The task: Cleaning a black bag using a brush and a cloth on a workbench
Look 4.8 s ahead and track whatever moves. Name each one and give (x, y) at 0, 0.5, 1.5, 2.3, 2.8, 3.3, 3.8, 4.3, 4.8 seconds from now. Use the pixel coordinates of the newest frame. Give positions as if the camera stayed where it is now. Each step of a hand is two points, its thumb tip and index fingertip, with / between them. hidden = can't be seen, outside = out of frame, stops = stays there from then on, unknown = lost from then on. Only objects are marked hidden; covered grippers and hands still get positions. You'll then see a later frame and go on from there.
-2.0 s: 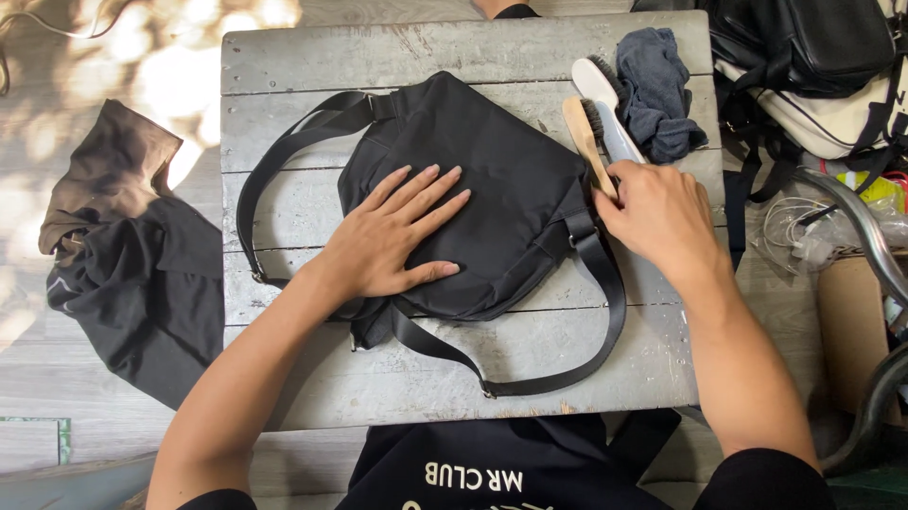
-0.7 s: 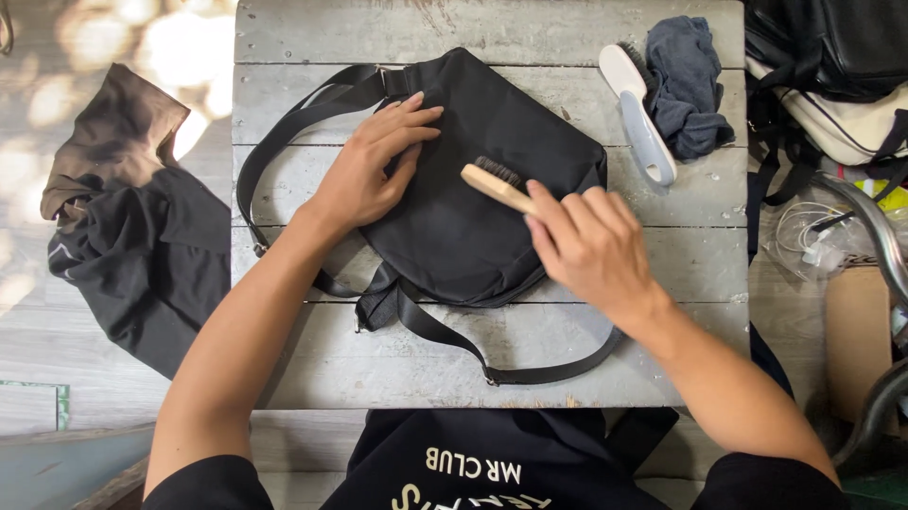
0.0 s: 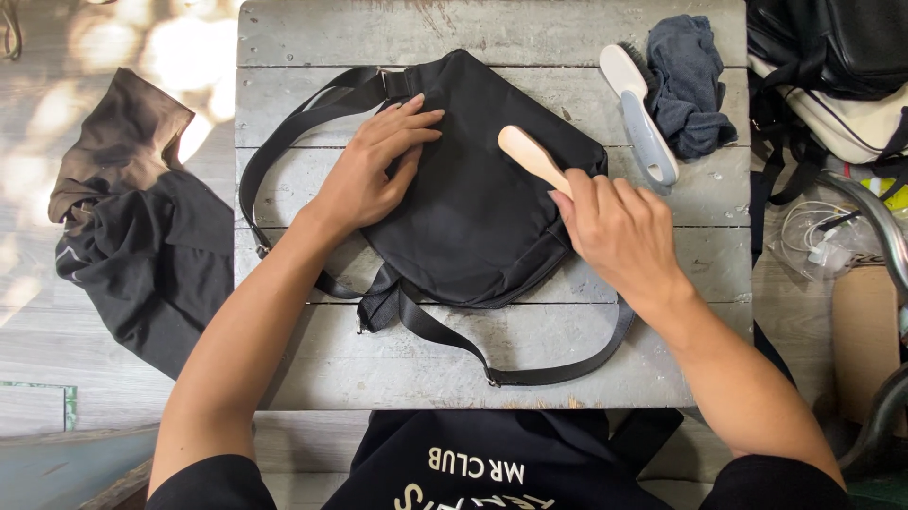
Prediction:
black fabric bag with straps: (475, 180) (476, 182) (476, 186) (487, 204) stops
wooden brush: (548, 170) (495, 226) (554, 169) (545, 154) (487, 177) (487, 151) (494, 138) (466, 248) (548, 152)
left hand: (416, 150)/(438, 137) (421, 150)/(443, 138) (425, 153)/(447, 123) (426, 152)/(406, 148) (415, 143)/(395, 165) stops
right hand: (556, 187)/(577, 187) (517, 244)/(509, 206) (556, 202)/(568, 183) (549, 185)/(562, 162) (496, 200)/(501, 163) (498, 170)/(498, 135) (503, 167)/(508, 126) (477, 266)/(475, 241) (550, 180)/(558, 149)

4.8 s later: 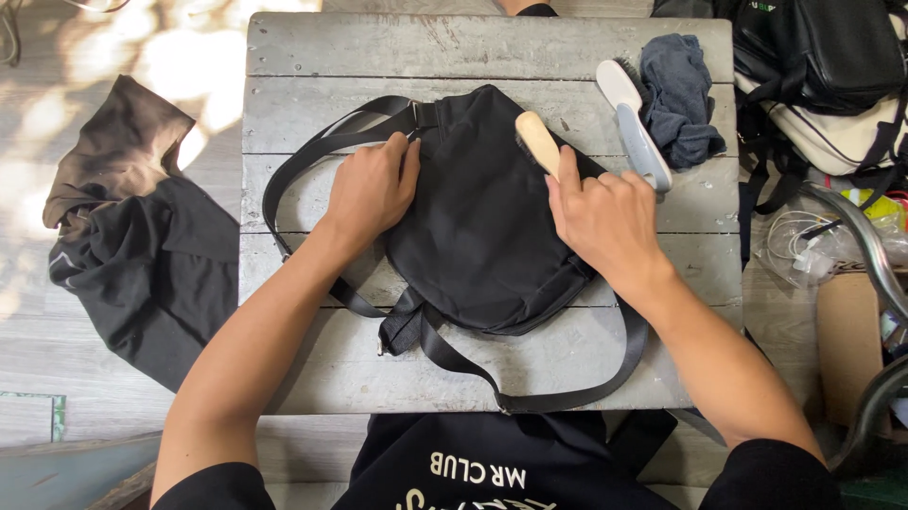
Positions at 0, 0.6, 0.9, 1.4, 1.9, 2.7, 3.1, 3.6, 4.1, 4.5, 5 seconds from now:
black fabric bag with straps: (494, 210) (498, 207) (497, 209) (497, 208) (499, 207) (475, 187) stops
wooden brush: (550, 159) (491, 264) (519, 215) (562, 148) (502, 244) (496, 274) (512, 266) (565, 225) (545, 236) (598, 183) (517, 267)
left hand: (416, 149)/(398, 168) (442, 159)/(402, 170) (448, 175)/(404, 172) (450, 175)/(405, 172) (450, 172)/(409, 171) (422, 148)/(421, 136) (431, 154)/(426, 145) stops
right hand: (553, 185)/(560, 156) (505, 276)/(492, 256) (528, 234)/(528, 206) (565, 166)/(573, 145) (513, 263)/(508, 242) (514, 291)/(494, 270) (524, 281)/(523, 257) (586, 253)/(579, 217) (557, 262)/(564, 233) (607, 211)/(615, 182) (536, 288)/(525, 255)

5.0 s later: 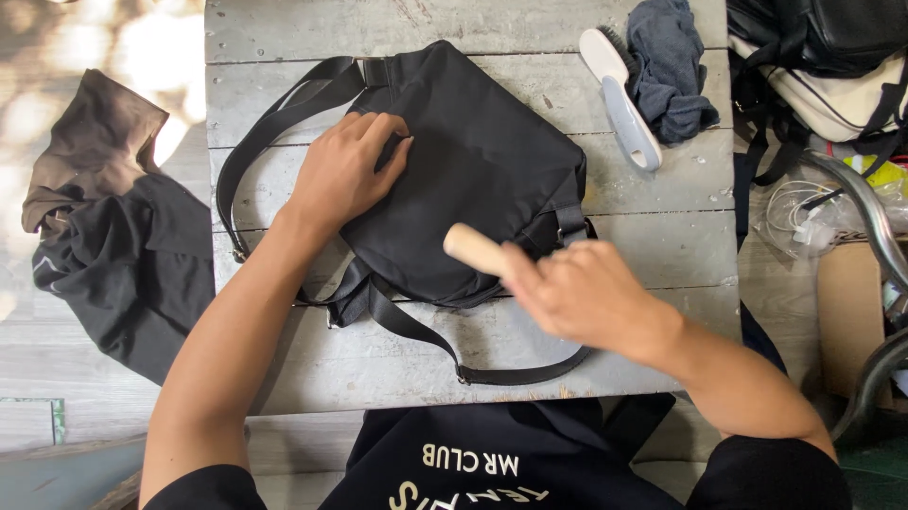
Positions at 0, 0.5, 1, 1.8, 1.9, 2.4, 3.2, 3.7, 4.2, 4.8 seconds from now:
black fabric bag with straps: (455, 174) (455, 175) (453, 178) (452, 176) (454, 175) (453, 176) (467, 188) (474, 190) (485, 201) (492, 198)
wooden brush: (497, 261) (502, 244) (540, 200) (498, 232) (472, 281) (549, 175) (501, 216) (457, 278) (550, 141) (453, 252)
left hand: (407, 144)/(400, 132) (404, 145)/(400, 136) (404, 146)/(400, 135) (403, 145)/(399, 133) (403, 145)/(399, 133) (404, 144)/(400, 135) (415, 162)/(413, 153) (420, 167)/(419, 158) (432, 179)/(436, 170) (410, 148)/(400, 142)
right hand: (518, 281)/(505, 248) (521, 264)/(520, 233) (559, 232)/(555, 196) (521, 258)/(510, 223) (493, 297)/(475, 272) (558, 200)/(565, 171) (520, 240)/(516, 202) (478, 285)/(462, 261) (553, 167)/(563, 139) (468, 262)/(455, 239)

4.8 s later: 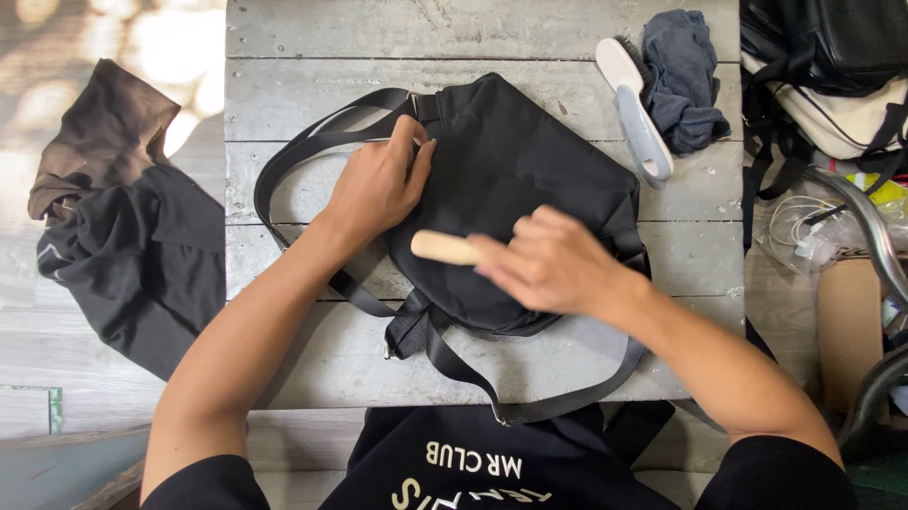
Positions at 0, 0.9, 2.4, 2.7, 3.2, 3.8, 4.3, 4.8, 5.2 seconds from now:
wooden brush: (470, 254) (481, 171) (443, 224) (443, 270) (492, 233) (518, 216) (486, 271) (473, 326) (488, 313)
left hand: (429, 151)/(419, 145) (414, 141)/(400, 140) (393, 139)/(383, 134) (394, 138)/(382, 132) (421, 134)/(412, 123) (455, 196)/(472, 156) (453, 194)/(470, 154) (461, 194)/(472, 155) (481, 215)/(497, 192)
right hand: (484, 265)/(471, 241) (494, 196)/(494, 161) (461, 243)/(465, 225) (458, 286)/(452, 261) (498, 255)/(505, 224) (530, 230)/(532, 221) (494, 294)/(495, 258) (493, 337)/(477, 318) (506, 324)/(491, 303)

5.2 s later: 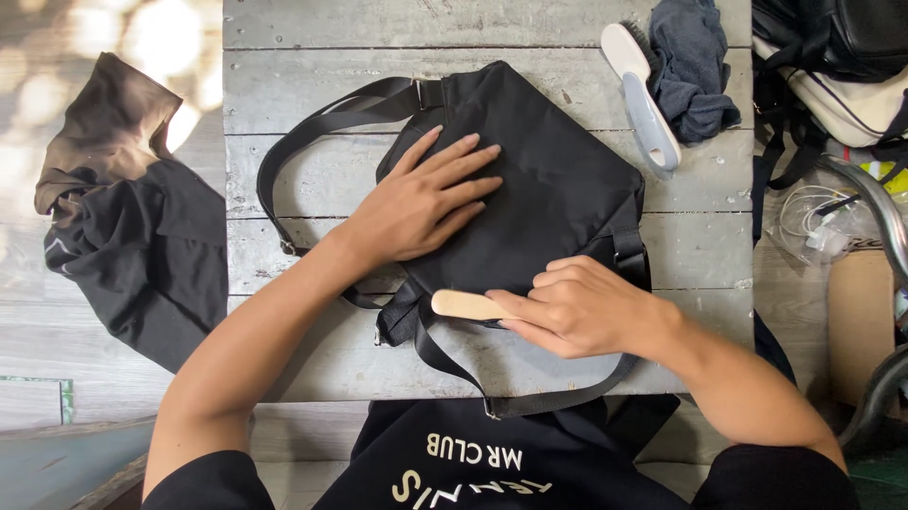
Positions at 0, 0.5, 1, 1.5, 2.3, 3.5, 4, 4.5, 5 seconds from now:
black fabric bag with straps: (508, 190) (497, 169) (466, 129) (455, 122) stops
wooden brush: (490, 307) (485, 300) (506, 263) (503, 230) (499, 244) (537, 365) (528, 370) (523, 373) (519, 381)
blue-gray cloth: (691, 68) (691, 68) (691, 68) (691, 68) (691, 68) (683, 51) (685, 64) (765, 48) (719, 63)
left hand: (482, 207)/(499, 183) (471, 182)/(486, 144) (441, 142)/(450, 100) (438, 136)/(444, 94) (441, 137)/(450, 100) (514, 351)/(523, 346) (502, 348)/(506, 345) (498, 354)/(493, 355) (501, 355)/(489, 362)
right hand: (508, 318)/(493, 297) (504, 314)/(485, 279) (523, 266)/(498, 242) (514, 244)/(502, 220) (517, 266)/(512, 238) (637, 99)/(670, 44) (702, 76)/(706, 59) (788, 78)/(792, 64) (742, 90)/(744, 77)

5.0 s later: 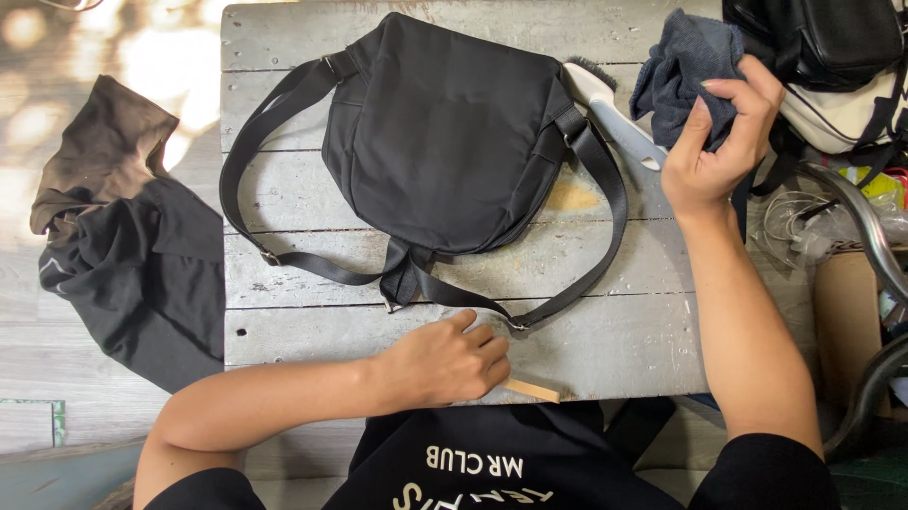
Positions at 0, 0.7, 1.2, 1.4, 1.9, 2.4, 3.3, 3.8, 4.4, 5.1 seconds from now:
black fabric bag with straps: (444, 135) (444, 136) (452, 143) (451, 145) (447, 148) (455, 151) (449, 146) (459, 145) stops
wooden brush: (514, 385) (495, 381) stops
blue-gray cloth: (690, 76) (467, 138) (488, 122) (426, 210) (409, 107) (425, 46) (510, 66) (423, 73) (436, 209) (424, 158)
left hand: (495, 360)/(483, 367) (367, 132)/(378, 93) (363, 139)/(384, 90) (369, 132)/(386, 94) (319, 117)/(342, 70) (372, 125)/(352, 72) (396, 131)/(379, 83) (384, 131)/(375, 85) (384, 133)/(395, 94) (375, 143)/(395, 93)
right hand: (711, 101)/(712, 89) (460, 190)/(457, 139) (480, 167)/(464, 148) (439, 235)/(418, 223) (424, 128)/(401, 119) (431, 84)/(419, 64) (509, 106)/(502, 94) (457, 109)/(426, 98) (478, 228)/(439, 228) (442, 192)/(422, 179)

